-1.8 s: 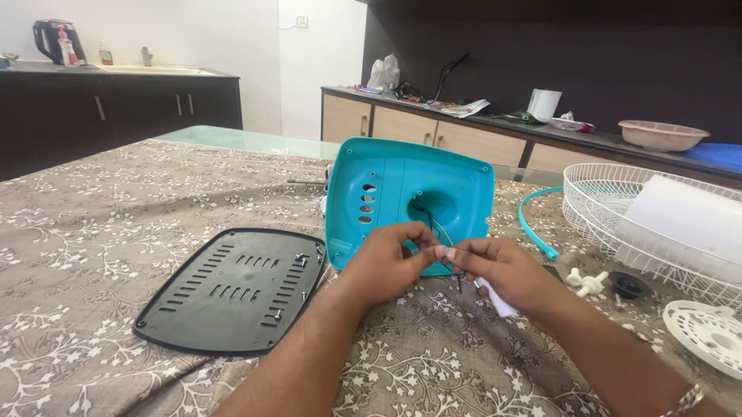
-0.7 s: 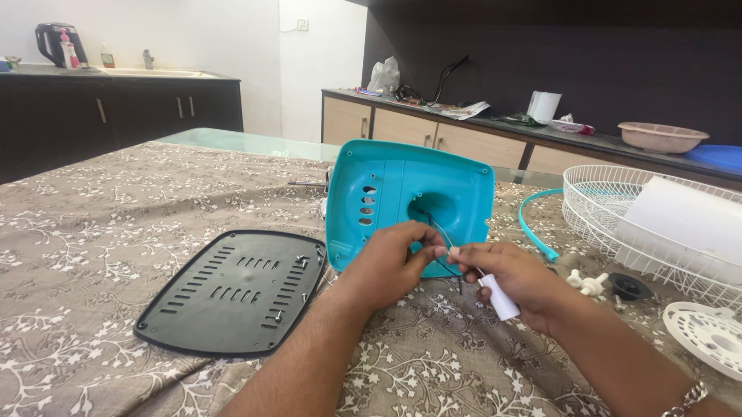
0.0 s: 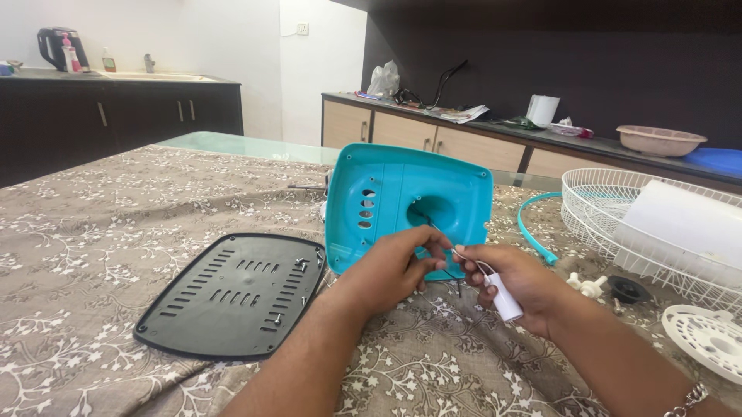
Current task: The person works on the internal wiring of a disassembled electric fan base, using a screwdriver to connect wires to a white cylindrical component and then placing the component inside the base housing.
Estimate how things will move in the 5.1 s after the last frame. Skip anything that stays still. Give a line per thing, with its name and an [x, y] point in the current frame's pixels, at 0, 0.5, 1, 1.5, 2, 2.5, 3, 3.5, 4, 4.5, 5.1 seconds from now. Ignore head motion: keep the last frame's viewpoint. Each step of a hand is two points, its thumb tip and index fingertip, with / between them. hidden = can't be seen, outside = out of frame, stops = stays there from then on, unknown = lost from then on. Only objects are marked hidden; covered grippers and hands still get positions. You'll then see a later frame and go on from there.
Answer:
white cylindrical capacitor: [504, 299] [497, 305] [500, 298] [496, 299] [482, 267] [487, 265] [474, 297] [459, 281] [469, 259] [566, 211] [574, 194]
left hand: [441, 264]/[447, 250] [436, 256]/[434, 256] [432, 238]/[430, 234] [440, 250]/[441, 242] [437, 247]/[440, 258] [438, 250]/[432, 218] [426, 239]/[424, 218] [418, 220]/[405, 205] [415, 177]/[413, 181] [545, 197]/[531, 210] [548, 203]/[522, 202]
right hand: [463, 248]/[462, 263] [452, 258]/[448, 265] [461, 242]/[453, 256] [458, 245]/[454, 264] [448, 261]/[450, 254] [452, 255]/[448, 257] [444, 267]/[438, 258] [439, 286]/[440, 270] [442, 267]/[443, 244] [591, 174]/[584, 168] [565, 180]/[581, 158]

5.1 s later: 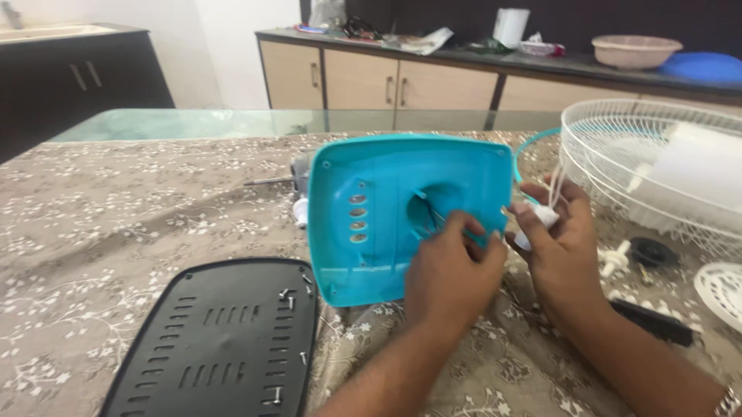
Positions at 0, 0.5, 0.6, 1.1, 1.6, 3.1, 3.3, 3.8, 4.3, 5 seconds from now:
white cylindrical capacitor: [536, 225] [534, 248] [527, 251] [512, 240] [523, 257] [424, 244] [427, 232] [419, 236] [424, 235] [415, 231]
teal fan base housing with wires: [409, 217] [409, 217] [409, 217] [416, 232] [381, 240] stops
left hand: [500, 239]/[478, 234] [473, 163]/[449, 158] [424, 133]/[395, 113] [350, 193]/[347, 196] [322, 201]/[285, 187] [392, 257]/[383, 233] [385, 254]/[386, 243] [393, 250]/[393, 225] [397, 247]/[393, 231] [403, 252]/[393, 217]
right hand: [526, 210]/[545, 185] [548, 233]/[546, 211] [535, 239]/[539, 209] [495, 239]/[507, 213] [508, 245]/[499, 232] [423, 249]/[440, 225] [429, 241]/[444, 220] [436, 235]/[435, 222] [434, 239]/[439, 220] [432, 242]/[435, 220]

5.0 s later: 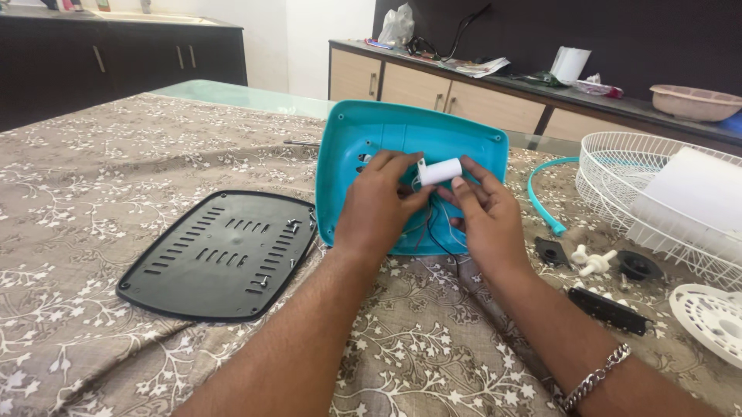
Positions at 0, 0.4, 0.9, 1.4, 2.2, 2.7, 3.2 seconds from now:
small metal screw: [263, 280] [263, 280] [263, 280] [263, 280] [236, 280] hidden hidden
right hand: [459, 183]/[460, 162] [462, 182]/[472, 171] [325, 211]/[325, 196] [252, 287]/[258, 269] [265, 281]/[263, 272] [265, 239]/[262, 232] [494, 165]/[483, 165]

